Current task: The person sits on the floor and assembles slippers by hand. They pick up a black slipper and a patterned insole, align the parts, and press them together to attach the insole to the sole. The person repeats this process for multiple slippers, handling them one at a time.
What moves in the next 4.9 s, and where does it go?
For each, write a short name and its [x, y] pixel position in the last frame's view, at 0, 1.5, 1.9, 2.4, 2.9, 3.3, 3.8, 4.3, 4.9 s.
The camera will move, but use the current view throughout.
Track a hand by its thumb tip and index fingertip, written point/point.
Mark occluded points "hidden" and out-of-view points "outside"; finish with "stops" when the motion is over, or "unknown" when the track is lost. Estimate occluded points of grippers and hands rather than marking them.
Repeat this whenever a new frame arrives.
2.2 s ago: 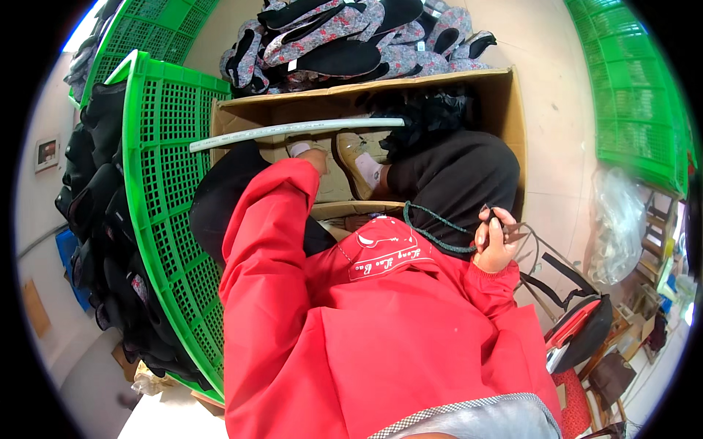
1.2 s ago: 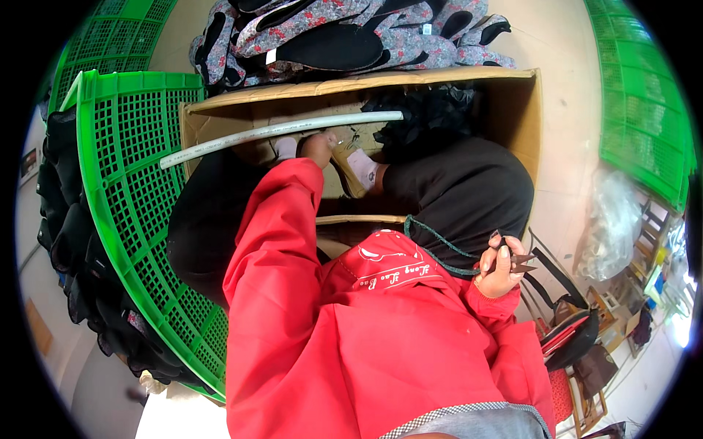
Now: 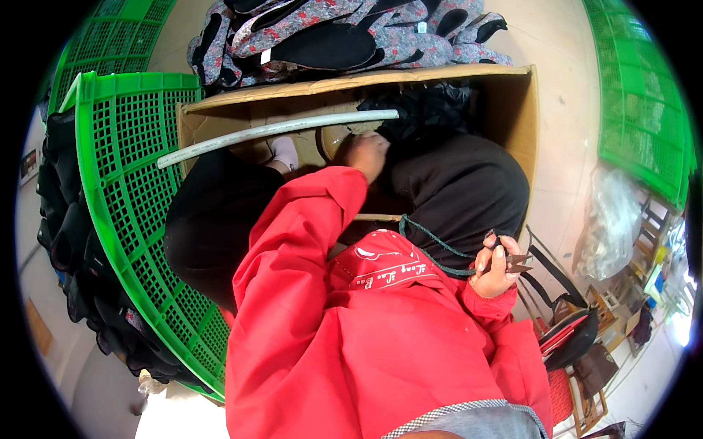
left hand: [385, 145]/[384, 143] [342, 149]/[352, 145] [345, 149]/[350, 147] [350, 145]/[353, 141] [356, 149]/[358, 147] [354, 141]/[328, 142] [374, 149]/[361, 157] [404, 143]/[398, 142] [386, 127]/[388, 124]

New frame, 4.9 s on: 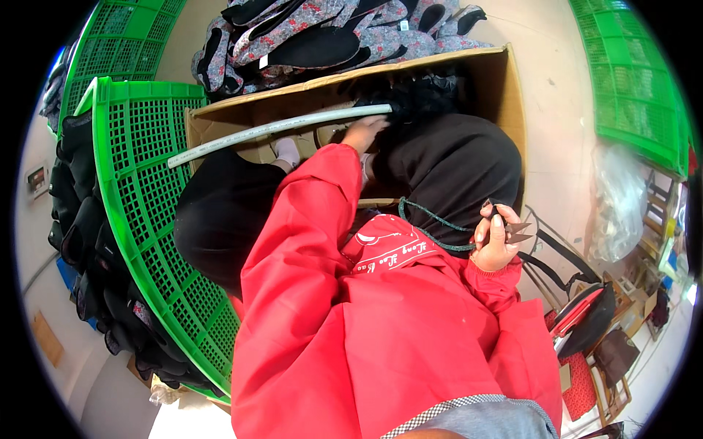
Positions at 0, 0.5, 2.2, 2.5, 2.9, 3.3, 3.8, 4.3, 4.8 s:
dark thread snips on a green cord: [510, 232] [507, 233] [511, 229] [507, 212] [514, 207] [508, 214] [505, 222] [501, 216] [497, 217]
left hand: [383, 121]/[386, 119] [345, 143]/[353, 139] [361, 128]/[363, 121] [362, 145]/[359, 142] [387, 156]/[386, 155] [373, 164]/[372, 165] [365, 170]/[363, 174] [359, 81]/[360, 75] [318, 48]/[339, 56]
right hand: [498, 217]/[503, 205] [493, 222]/[497, 210] [500, 215]/[502, 203] [496, 203]/[494, 190] [501, 194]/[502, 177] [496, 201]/[497, 189] [494, 211]/[495, 200] [485, 208]/[485, 197] [482, 211]/[478, 200]

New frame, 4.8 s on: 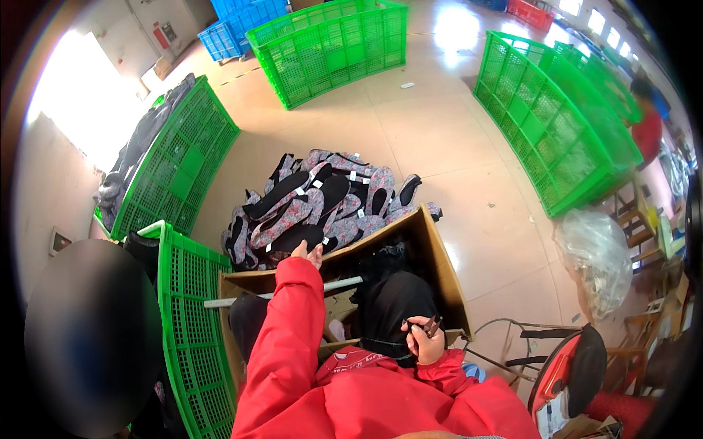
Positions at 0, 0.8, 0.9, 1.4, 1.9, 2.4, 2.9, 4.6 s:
dark thread snips on a green cord: [429, 327] [422, 322] [417, 318] [426, 321] [392, 310] [372, 324] [364, 334] [356, 338]
floral slipper upper with black sole: [294, 240] [305, 228] [307, 221] [313, 269] [313, 336] [317, 354] [328, 361] [317, 365]
left hand: [301, 241]/[315, 246] [282, 227]/[288, 224] [286, 227]/[292, 226] [304, 293]/[300, 290] [296, 381]/[293, 380] [296, 397]/[300, 393] [342, 356]/[341, 346] [350, 318]/[348, 320]
right hand: [415, 327]/[410, 320] [410, 322]/[405, 314] [409, 321]/[404, 313] [411, 321]/[408, 314] [380, 311]/[377, 301] [357, 330]/[355, 318] [347, 340]/[344, 327] [363, 340]/[361, 339]

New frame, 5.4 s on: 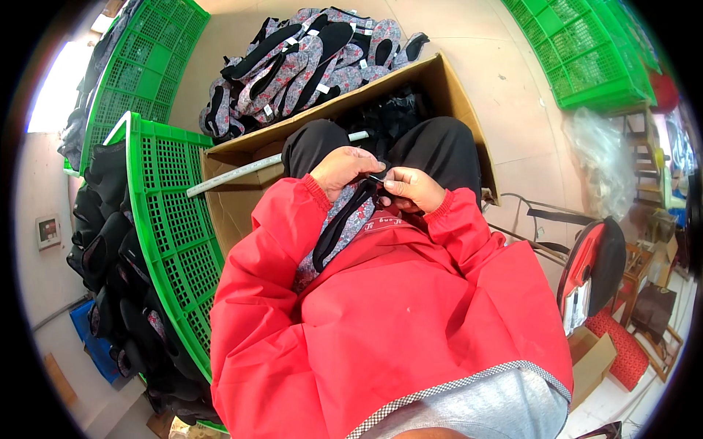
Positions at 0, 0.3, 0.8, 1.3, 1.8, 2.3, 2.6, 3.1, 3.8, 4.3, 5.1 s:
dark thread snips on a green cord: [380, 181] [381, 179] [380, 179] [381, 181] [384, 180] [389, 178] [390, 176] [388, 178] [387, 178] [396, 200] [390, 204]
floral slipper upper with black sole: [339, 228] [339, 228] [339, 228] [339, 229] [340, 227] [340, 221] [338, 222] [347, 227] [354, 221] [357, 211] [357, 204]
left hand: [380, 165]/[378, 171] [381, 165]/[379, 171] [382, 166]/[380, 171] [382, 166]/[381, 172] [382, 163]/[381, 169] [383, 118]/[377, 118] [360, 141]/[363, 136] [359, 193]/[356, 189] [360, 198]/[354, 194] [358, 204]/[356, 204] [359, 207]/[359, 208]
right hand: [387, 182]/[388, 188] [388, 181]/[388, 187] [388, 182]/[391, 188] [388, 183]/[390, 188] [390, 180]/[389, 185] [398, 179]/[387, 181] [400, 178]/[387, 180] [398, 179]/[384, 180] [398, 178]/[384, 178] [407, 199]/[389, 192] [390, 199]/[388, 204]

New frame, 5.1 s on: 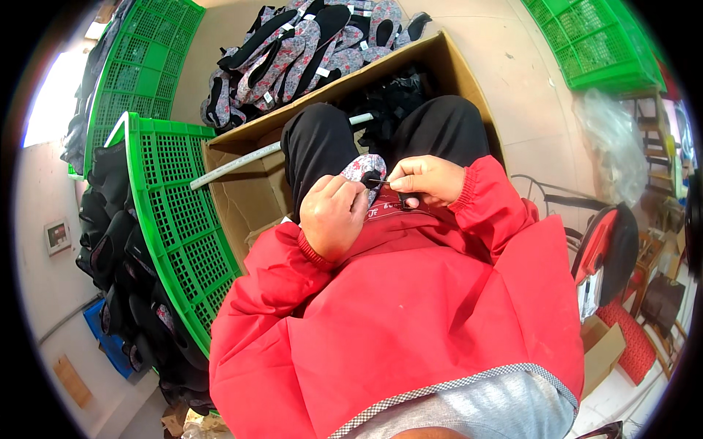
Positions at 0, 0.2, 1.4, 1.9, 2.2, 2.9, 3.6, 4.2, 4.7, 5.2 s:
dark thread snips on a green cord: [393, 188] [393, 188] [389, 186] [392, 192] [397, 186] [400, 163] [396, 169] [385, 171] [384, 169] [392, 155]
floral slipper upper with black sole: [358, 189] [358, 188] [357, 185] [337, 206] [340, 205] [340, 215] [345, 213] [357, 200] [358, 199] [363, 194]
left hand: [361, 191]/[361, 192] [361, 193]/[361, 194] [359, 190]/[357, 190] [381, 96]/[380, 93] [367, 90]/[361, 88] [361, 179]/[386, 176] [364, 172]/[377, 165] [361, 164]/[363, 157] [363, 163]/[364, 155] [364, 169]/[358, 161]
right hand: [393, 183]/[391, 188] [390, 181]/[389, 186] [392, 185]/[386, 188] [397, 197]/[382, 189] [404, 191]/[386, 181] [410, 170]/[397, 163] [400, 177]/[391, 168] [379, 182]/[380, 170] [380, 177]/[381, 169] [401, 158]/[389, 158]

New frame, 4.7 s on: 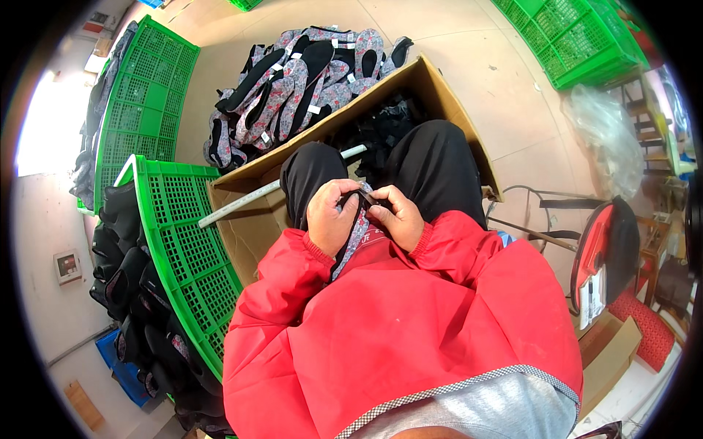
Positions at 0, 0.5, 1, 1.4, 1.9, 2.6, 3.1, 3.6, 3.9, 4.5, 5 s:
dark thread snips on a green cord: [375, 200] [381, 186] [375, 196] [371, 197] [370, 195] [371, 195] [370, 195] [369, 196] [370, 195] [377, 177] [383, 155]
left hand: [354, 196]/[355, 189] [356, 202]/[349, 195] [353, 205]/[356, 202] [353, 205]/[356, 203] [355, 206]/[358, 203] [355, 207]/[358, 203] [356, 207]/[358, 204] [356, 208]/[359, 204] [355, 208]/[358, 204] [357, 205]/[357, 202] [341, 167]/[333, 162]
right hand: [372, 208]/[372, 200] [389, 188]/[380, 189] [379, 196]/[374, 199] [376, 200]/[375, 195] [376, 198]/[374, 196] [376, 198]/[376, 194] [377, 198]/[376, 196] [376, 198]/[376, 196] [375, 198]/[376, 196] [381, 182]/[376, 177] [368, 163]/[361, 144]

